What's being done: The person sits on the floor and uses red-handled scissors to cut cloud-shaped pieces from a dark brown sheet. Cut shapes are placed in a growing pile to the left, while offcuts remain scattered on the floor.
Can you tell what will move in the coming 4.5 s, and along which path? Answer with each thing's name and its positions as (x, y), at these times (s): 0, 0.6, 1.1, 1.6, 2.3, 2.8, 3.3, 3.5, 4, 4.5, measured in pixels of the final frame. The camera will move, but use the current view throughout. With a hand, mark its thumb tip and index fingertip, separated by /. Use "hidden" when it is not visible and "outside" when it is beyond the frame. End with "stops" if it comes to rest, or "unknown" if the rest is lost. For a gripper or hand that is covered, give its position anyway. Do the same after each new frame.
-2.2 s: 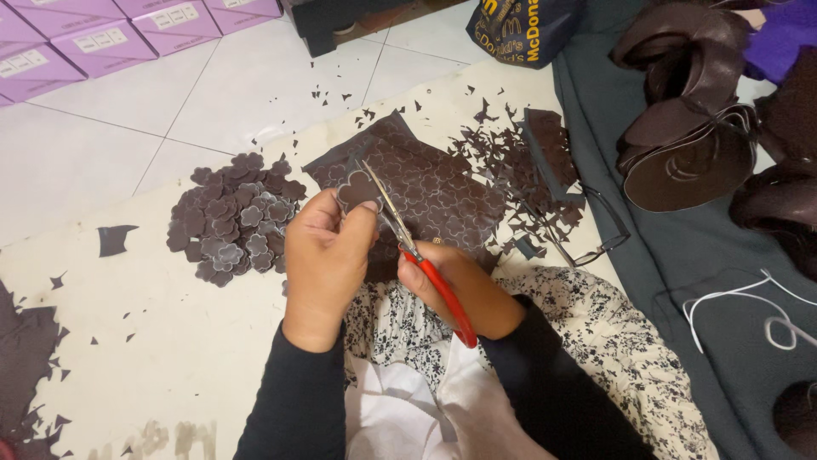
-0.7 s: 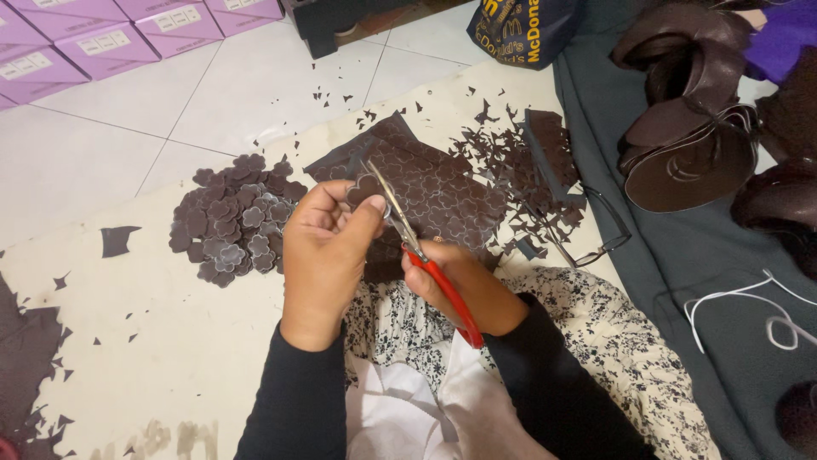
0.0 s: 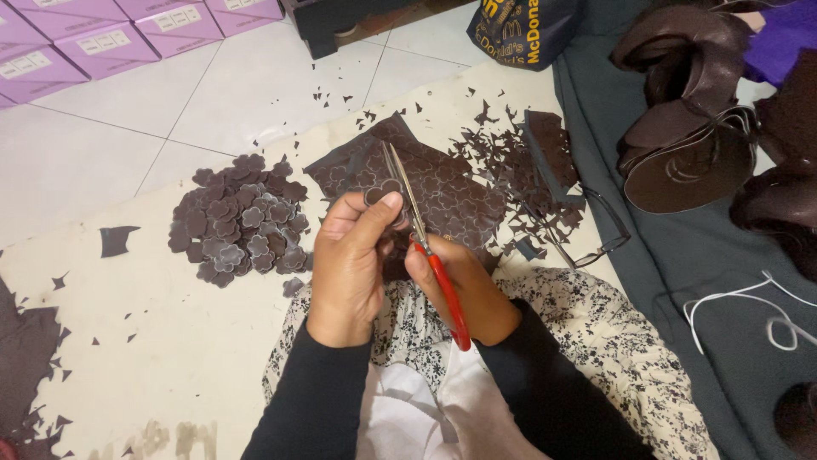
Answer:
red-handled scissors: (425, 245) (425, 243) (480, 215) (511, 234) (489, 230) (480, 230) (478, 174) (485, 175) (511, 194) (495, 199)
brown flower-shaped cutout: (384, 199) (383, 197) (392, 216) hidden hidden hidden hidden hidden hidden hidden
brown strip with flower outlines: hidden hidden hidden hidden hidden (413, 242) (398, 223) (401, 227) (417, 195) (351, 142)
left hand: (390, 200)/(388, 203) (388, 195)/(388, 200) (394, 215)/(401, 209) (250, 198)/(214, 202) (413, 278)/(389, 261) (407, 244)/(388, 215) (404, 227)/(404, 215) (403, 234)/(406, 231) (444, 234)/(429, 204) (408, 149)/(421, 154)
right hand: (408, 255)/(418, 270) (405, 248)/(419, 267) (474, 211)/(464, 244) (508, 233)/(497, 271) (481, 229)/(481, 260) (464, 230)/(459, 254) (427, 203)/(441, 198) (430, 205)/(441, 199) (450, 213)/(460, 202) (442, 220)/(453, 216)

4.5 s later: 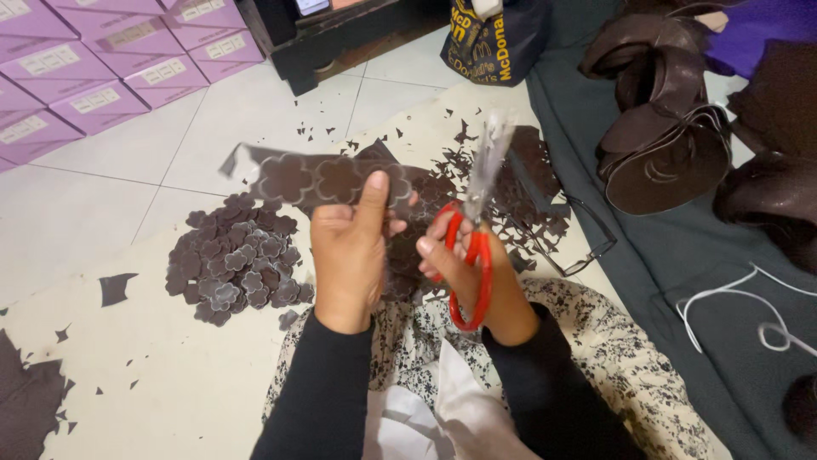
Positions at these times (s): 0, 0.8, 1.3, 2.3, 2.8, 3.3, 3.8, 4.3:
red-handled scissors: (474, 220) (407, 267) (408, 270) (405, 278) (409, 274) (419, 265) (417, 264) (411, 265)
brown strip with flower outlines: (325, 180) (293, 216) (290, 218) (282, 205) (297, 204) (309, 225) (313, 228) (301, 205)
left hand: (381, 182)/(395, 184) (357, 226)/(353, 218) (355, 227)/(341, 218) (340, 238)/(317, 213) (355, 237)/(339, 219) (372, 226)/(362, 211) (368, 224)/(359, 212) (351, 220)/(344, 213)
right hand: (423, 244)/(435, 239) (391, 296)/(405, 293) (394, 289)/(412, 301) (396, 305)/(423, 311) (399, 306)/(425, 305) (404, 284)/(415, 294) (403, 283)/(401, 285) (398, 282)/(420, 302)

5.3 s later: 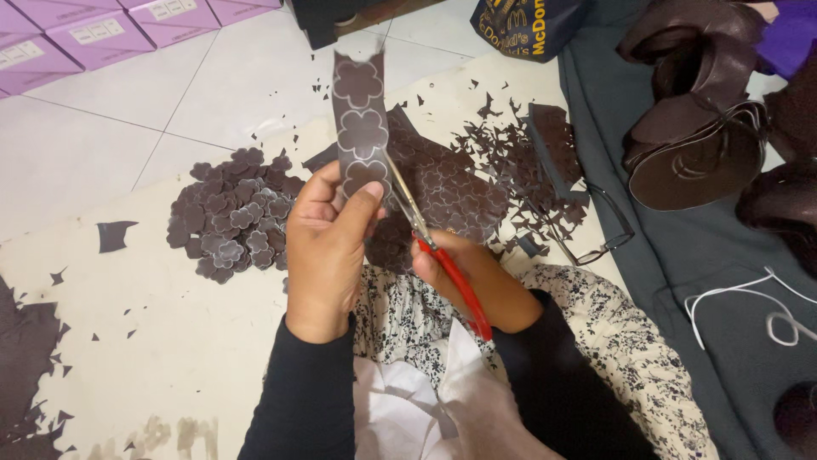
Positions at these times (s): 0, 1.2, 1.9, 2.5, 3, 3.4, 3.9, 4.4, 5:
brown strip with flower outlines: (361, 129) (375, 134) (362, 142) (363, 141) (369, 146) (368, 144) (366, 144) (374, 151) (404, 128)
left hand: (374, 187)/(369, 162) (374, 193)/(366, 163) (389, 194)/(382, 194) (393, 189)/(396, 183) (388, 194)/(396, 193) (390, 194)/(400, 195) (388, 190)/(397, 187) (385, 204)/(397, 202) (394, 186)/(401, 180)
right hand: (415, 259)/(427, 272) (417, 264)/(439, 281) (418, 259)/(428, 271) (418, 250)/(428, 266) (420, 261)/(435, 273) (417, 257)/(429, 273) (421, 254)/(434, 273) (416, 276)/(433, 282) (416, 252)/(425, 264)

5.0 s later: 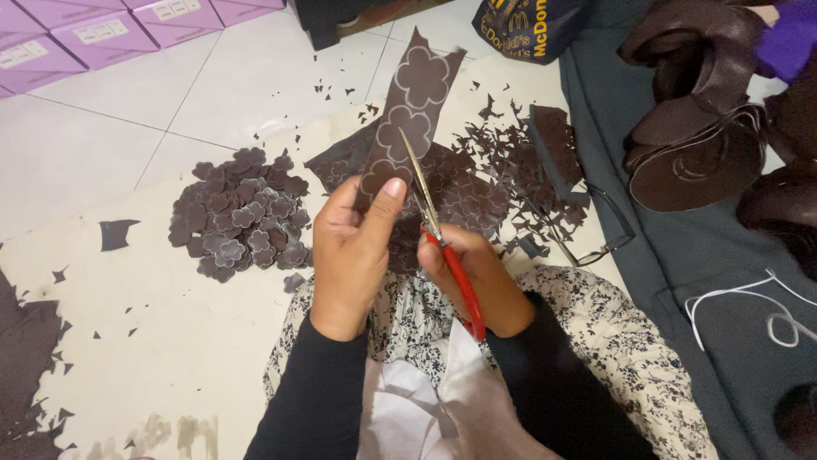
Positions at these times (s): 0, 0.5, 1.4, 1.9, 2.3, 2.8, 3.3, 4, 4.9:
brown strip with flower outlines: (406, 128) (415, 137) (435, 141) (431, 150) (431, 152) (419, 170) (427, 176) (419, 176) (433, 180)
left hand: (396, 186)/(403, 180) (394, 189)/(399, 187) (401, 186)/(405, 166) (395, 189)/(405, 172) (391, 193)/(401, 175) (372, 187)/(388, 175) (380, 189)/(394, 182) (371, 189)/(386, 184) (392, 192)/(390, 181)
right hand: (418, 252)/(427, 264) (422, 257)/(430, 267) (422, 244)/(422, 259) (425, 246)/(425, 261) (421, 249)/(426, 263) (417, 258)/(434, 271) (419, 264)/(430, 272) (424, 264)/(440, 277) (423, 259)/(430, 277)

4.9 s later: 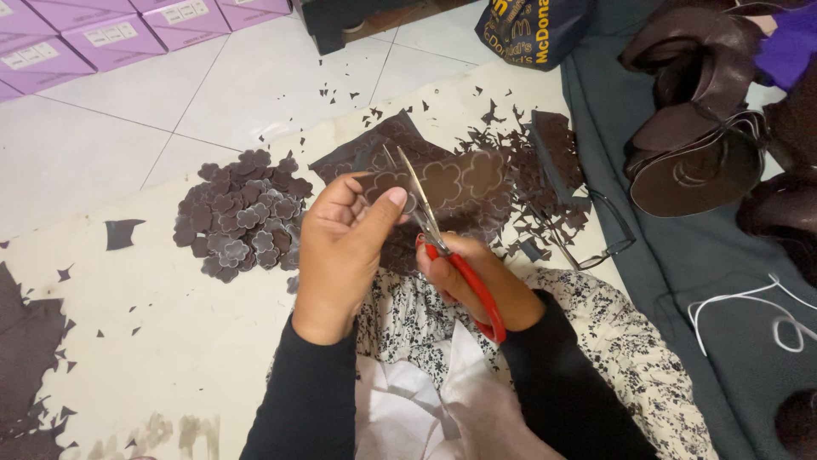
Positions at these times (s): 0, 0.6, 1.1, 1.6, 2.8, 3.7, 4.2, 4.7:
brown strip with flower outlines: (438, 181) (442, 156) (435, 162) (429, 169) (435, 178) (439, 179) (440, 203) (443, 204)
left hand: (397, 193)/(395, 182) (406, 194)/(401, 197) (395, 194)/(394, 192) (390, 193)/(385, 197) (397, 196)/(401, 190) (389, 193)/(397, 179) (389, 198)/(400, 189) (388, 197)/(398, 190)

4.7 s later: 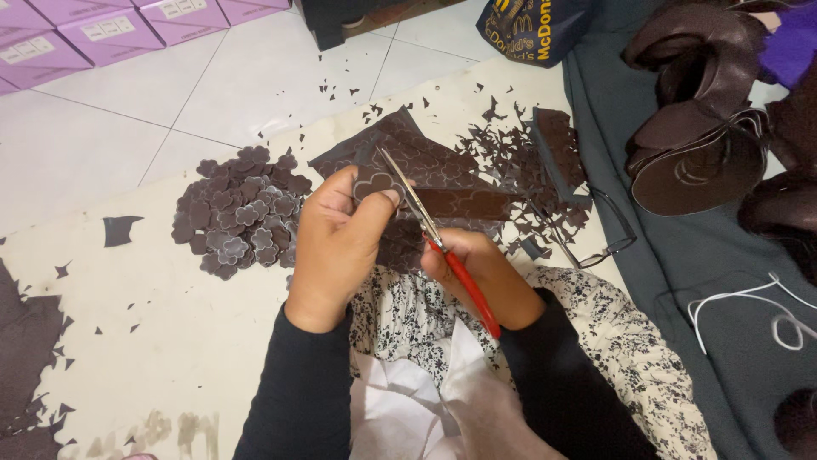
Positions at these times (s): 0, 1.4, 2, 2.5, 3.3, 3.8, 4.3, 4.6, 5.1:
red-handled scissors: (437, 240) (440, 240) (433, 243) (435, 242) (461, 223) (431, 239) stops
brown strip with flower outlines: (444, 202) (457, 215) (457, 215) (457, 215) hidden hidden hidden hidden hidden
left hand: (389, 195)/(399, 188) (386, 190)/(406, 186) (385, 190)/(387, 204) (394, 192)/(401, 188) (396, 194)/(391, 182) (392, 193)/(399, 194) (395, 194)/(402, 198) (395, 194)/(403, 197) (395, 194)/(400, 191)
right hand: (423, 261)/(437, 273) (425, 264)/(437, 272) (420, 271)/(430, 279) (423, 274)/(438, 274) (448, 236)/(444, 253) (417, 265)/(423, 270) (416, 259)/(421, 268) (418, 259)/(423, 270) (421, 256)/(429, 270)

